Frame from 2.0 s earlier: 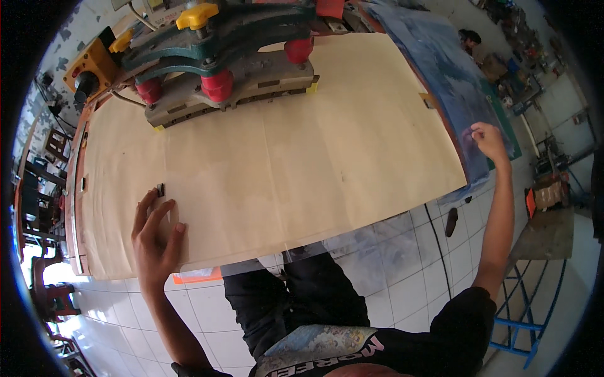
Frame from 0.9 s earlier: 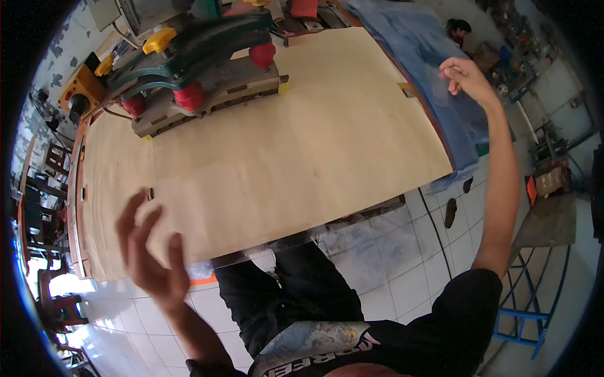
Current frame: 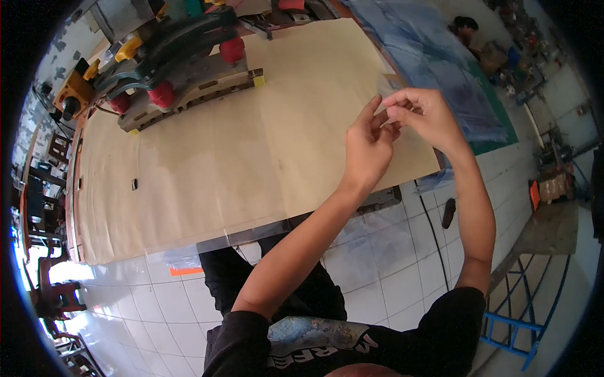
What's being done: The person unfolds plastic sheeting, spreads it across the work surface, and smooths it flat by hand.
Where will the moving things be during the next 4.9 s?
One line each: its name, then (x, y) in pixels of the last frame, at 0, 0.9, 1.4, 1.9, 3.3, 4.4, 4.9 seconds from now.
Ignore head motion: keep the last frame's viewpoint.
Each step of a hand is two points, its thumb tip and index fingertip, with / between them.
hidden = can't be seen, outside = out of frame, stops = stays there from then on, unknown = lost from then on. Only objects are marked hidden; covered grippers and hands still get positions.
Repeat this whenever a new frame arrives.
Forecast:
clear plastic sheet: (411, 94) (403, 102) (415, 100) (453, 76) (448, 66) (478, 178) (479, 219)
left hand: (392, 122)/(380, 98) (395, 116)/(386, 97) (392, 126)/(391, 112) (400, 147)/(392, 124) (367, 7)/(366, 9) (433, 126)/(438, 98) (428, 120)/(445, 116)
right hand: (390, 111)/(385, 104) (403, 130)/(407, 125) (427, 101)/(433, 103) outside (536, 125)/(533, 122) (543, 274)/(546, 258) (547, 325)/(553, 316)

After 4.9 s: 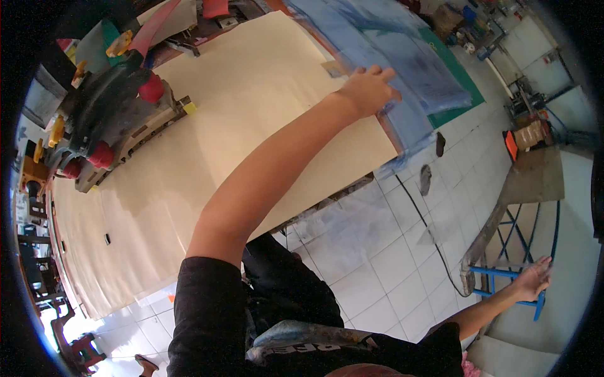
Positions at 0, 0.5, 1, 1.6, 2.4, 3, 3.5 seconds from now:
clear plastic sheet: (453, 193) (436, 180) (444, 183) (446, 155) (418, 152) (413, 174) (388, 308)
left hand: (379, 101)/(397, 93) (401, 142)/(398, 124) (448, 133)/(446, 133) (415, 133)/(414, 111) (399, 6)/(399, 6) (403, 84)/(405, 61) (371, 334)/(388, 297)
right hand: (547, 284)/(552, 274) (481, 185)/(472, 180) (483, 172)/(472, 162) (513, 124)/(502, 103) (446, 298)/(442, 302) (437, 264)/(437, 265) (402, 320)/(405, 310)

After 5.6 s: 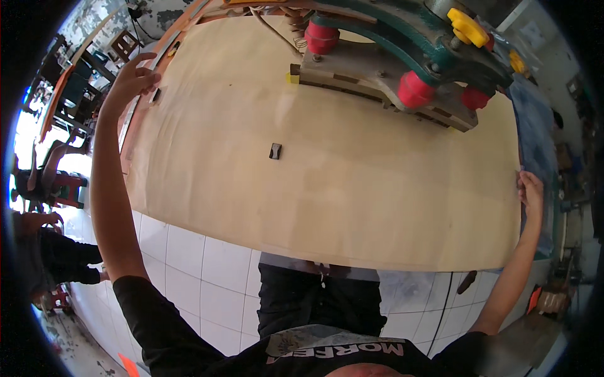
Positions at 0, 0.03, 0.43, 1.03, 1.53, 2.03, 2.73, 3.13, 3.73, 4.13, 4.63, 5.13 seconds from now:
clear plastic sheet: (349, 141) (349, 142) (350, 141) (349, 140) (355, 145) (353, 143) (368, 153) (367, 149) (357, 144) (354, 140) (352, 140) (345, 140)
left hand: (157, 77)/(156, 59) (157, 76)/(157, 59) (147, 82)/(147, 66) (159, 85)/(157, 71) (203, 87)/(187, 77) (209, 93)/(185, 80) (191, 99)/(176, 82) (172, 94)/(165, 85) (165, 98)/(153, 97) (161, 102)/(158, 112) (157, 91)/(154, 96) (146, 90)/(144, 93)
right hand: (522, 172)/(519, 175) (522, 172)/(519, 174) (527, 177)/(525, 179) (523, 174)/(521, 178) (524, 177)/(523, 176) (524, 175)/(525, 174) (512, 188)/(519, 184) (514, 187)/(518, 184) (523, 189)/(524, 186) (521, 184)/(522, 181) (522, 184)/(523, 182) (527, 183)/(527, 181)

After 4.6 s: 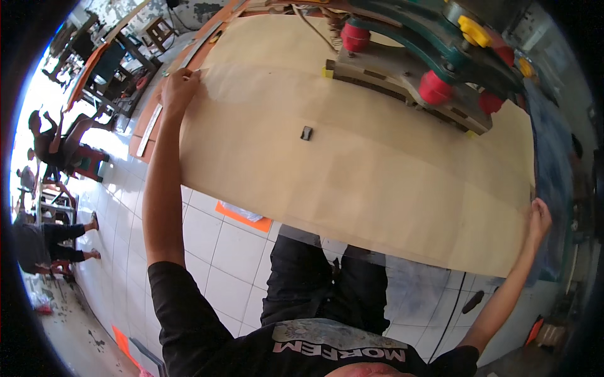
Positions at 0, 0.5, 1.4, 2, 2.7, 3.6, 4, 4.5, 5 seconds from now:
clear plastic sheet: (377, 137) (371, 134) (397, 135) (394, 133) (388, 127) (376, 135) (377, 132) stops
left hand: (200, 72)/(195, 77) (190, 69)/(187, 73) (191, 74)/(186, 76) (185, 74)/(183, 75) (191, 74)/(187, 75) (194, 78)/(195, 74) stops

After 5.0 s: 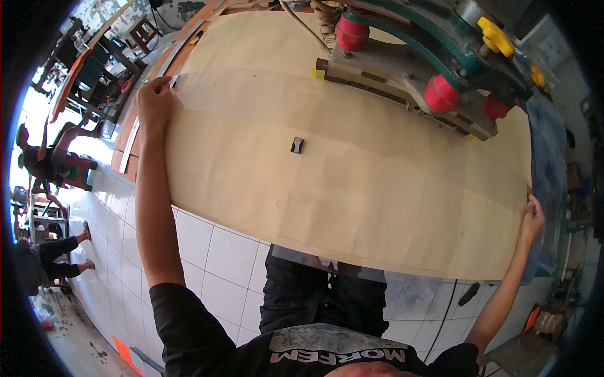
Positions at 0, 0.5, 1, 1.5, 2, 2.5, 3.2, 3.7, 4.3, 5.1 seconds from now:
clear plastic sheet: (370, 137) (369, 136) (371, 134) (369, 133) (370, 133) (371, 133) (384, 133) (393, 139) (389, 133) (372, 141)

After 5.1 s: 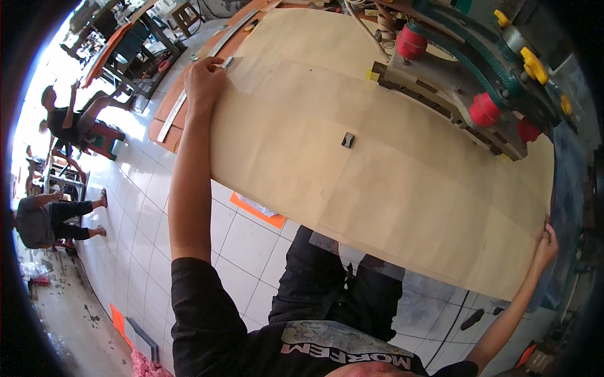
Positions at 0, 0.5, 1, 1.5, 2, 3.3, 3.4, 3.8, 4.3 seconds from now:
clear plastic sheet: (411, 146) (416, 143) (428, 141) (431, 143) (432, 145) (413, 142) (412, 141) (418, 140) (430, 141)
left hand: (217, 70)/(219, 61) (222, 64)/(221, 61) (216, 61)/(214, 58) (216, 62)/(213, 58) (210, 62)/(209, 58) (223, 62)/(222, 58) (221, 63)/(220, 58) (223, 61)/(221, 58) (342, 120)/(348, 84)
right hand: (547, 233)/(548, 226) (548, 233)/(549, 227) (548, 228)/(550, 226) (549, 229)/(550, 225) (546, 227)/(548, 223) (550, 228)/(550, 226) (549, 228)/(549, 225) (550, 230)/(550, 226) (521, 214)/(534, 197)

